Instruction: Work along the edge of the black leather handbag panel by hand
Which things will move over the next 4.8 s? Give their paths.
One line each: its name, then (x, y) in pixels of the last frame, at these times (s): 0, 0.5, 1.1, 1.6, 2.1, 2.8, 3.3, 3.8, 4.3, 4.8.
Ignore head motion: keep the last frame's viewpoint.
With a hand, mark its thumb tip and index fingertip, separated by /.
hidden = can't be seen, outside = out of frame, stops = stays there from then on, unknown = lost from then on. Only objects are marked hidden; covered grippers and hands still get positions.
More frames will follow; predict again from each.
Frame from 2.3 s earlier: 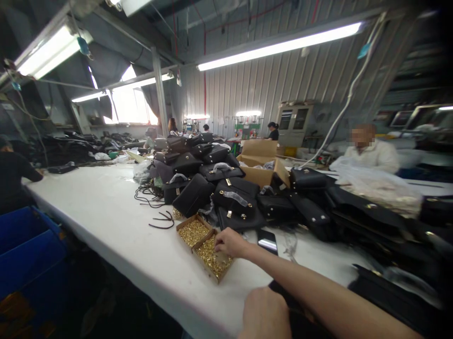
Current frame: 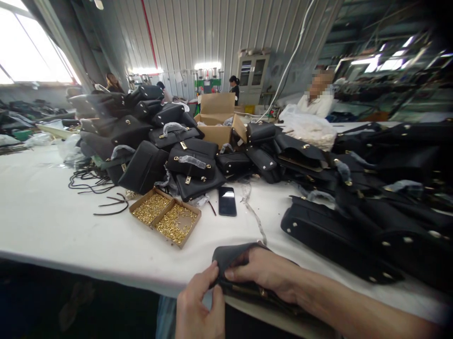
black leather handbag: (263, 315) (266, 320) (270, 322) (263, 322) (256, 335) (251, 332) (247, 329) (239, 319) (235, 296) (230, 284)
left hand: (215, 284)/(219, 268) (214, 285)/(218, 272) (216, 284)/(218, 271) (217, 284)/(222, 274) (213, 281)/(226, 284) (214, 282)/(219, 274) (213, 286)/(221, 277) (212, 296)/(218, 283) (210, 301)/(212, 282) (208, 299)/(210, 279)
right hand: (227, 280)/(222, 275) (231, 285)/(222, 277) (232, 288)/(223, 278) (230, 288)/(226, 284) (222, 276)/(222, 275) (222, 278)/(223, 276) (214, 274)/(215, 272) (212, 281)/(216, 276) (222, 280)/(225, 277) (219, 274)/(224, 266)

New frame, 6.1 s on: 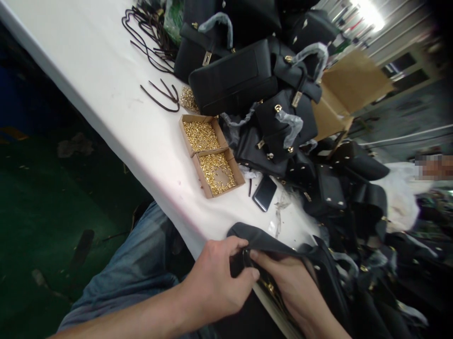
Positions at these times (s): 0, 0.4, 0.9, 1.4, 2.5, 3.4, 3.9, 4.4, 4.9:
black leather handbag: (273, 297) (274, 311) (269, 328) outside (281, 331) (277, 305) (278, 297) (275, 299) (285, 330)
left hand: (253, 270)/(259, 257) (249, 273)/(260, 263) (257, 280)/(258, 257) (268, 286)/(270, 268) (260, 294)/(270, 279) (253, 284)/(260, 264) (255, 286)/(268, 262) (262, 264)/(268, 248) (270, 256)/(274, 270)
right hand: (251, 248)/(246, 235) (254, 256)/(249, 242) (262, 290)/(262, 276) (277, 294)/(272, 278) (268, 277)/(256, 260) (266, 273)/(257, 254) (265, 268)/(259, 251) (267, 253)/(261, 250) (278, 279)/(273, 255)

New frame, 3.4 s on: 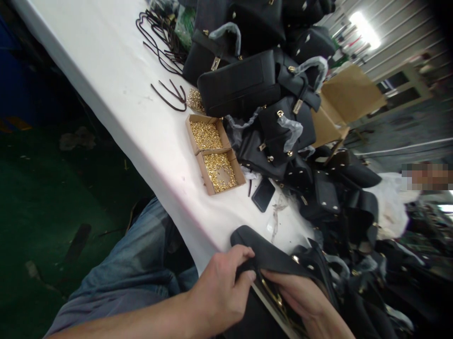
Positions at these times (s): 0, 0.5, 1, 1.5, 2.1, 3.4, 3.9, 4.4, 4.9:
black leather handbag: (275, 297) (276, 289) (273, 291) (282, 319) (289, 335) (287, 328) (287, 330) (284, 331) (283, 327)
left hand: (253, 275)/(260, 258) (255, 277)/(267, 256) (262, 258)/(268, 243) (270, 250)/(273, 264) (275, 252)/(268, 268) (274, 248)/(272, 244) (279, 247)/(274, 245) (279, 249)/(275, 248) (275, 251)/(272, 248)
right hand: (265, 268)/(256, 251) (264, 263)/(258, 249) (267, 249)/(260, 247) (276, 273)/(272, 251) (285, 260)/(275, 252) (281, 258)/(275, 249) stops

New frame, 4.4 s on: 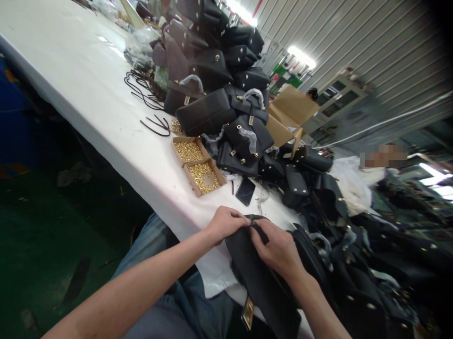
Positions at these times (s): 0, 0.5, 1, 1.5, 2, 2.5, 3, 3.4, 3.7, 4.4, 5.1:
black leather handbag: (263, 281) (262, 277) (265, 275) (265, 275) (267, 274) (271, 274) (271, 276) (273, 276) (274, 278) (275, 275) (274, 274)
right hand: (254, 229)/(251, 226) (253, 227)/(251, 225) (256, 227)/(251, 224) (256, 226)/(255, 218) stops

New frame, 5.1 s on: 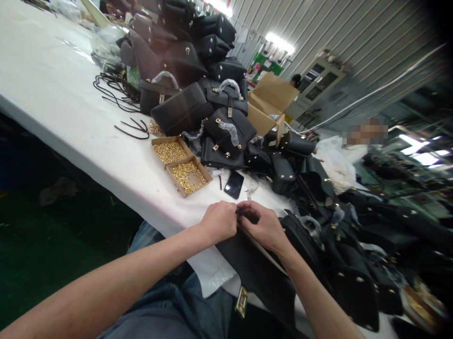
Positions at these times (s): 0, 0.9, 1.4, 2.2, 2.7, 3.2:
black leather handbag: (260, 266) (293, 258) (278, 258) stops
right hand: (242, 218)/(238, 209) (252, 231)/(246, 220) (263, 226)/(258, 214) (261, 212)/(260, 225) (252, 216)/(248, 220) (250, 217)/(247, 219)

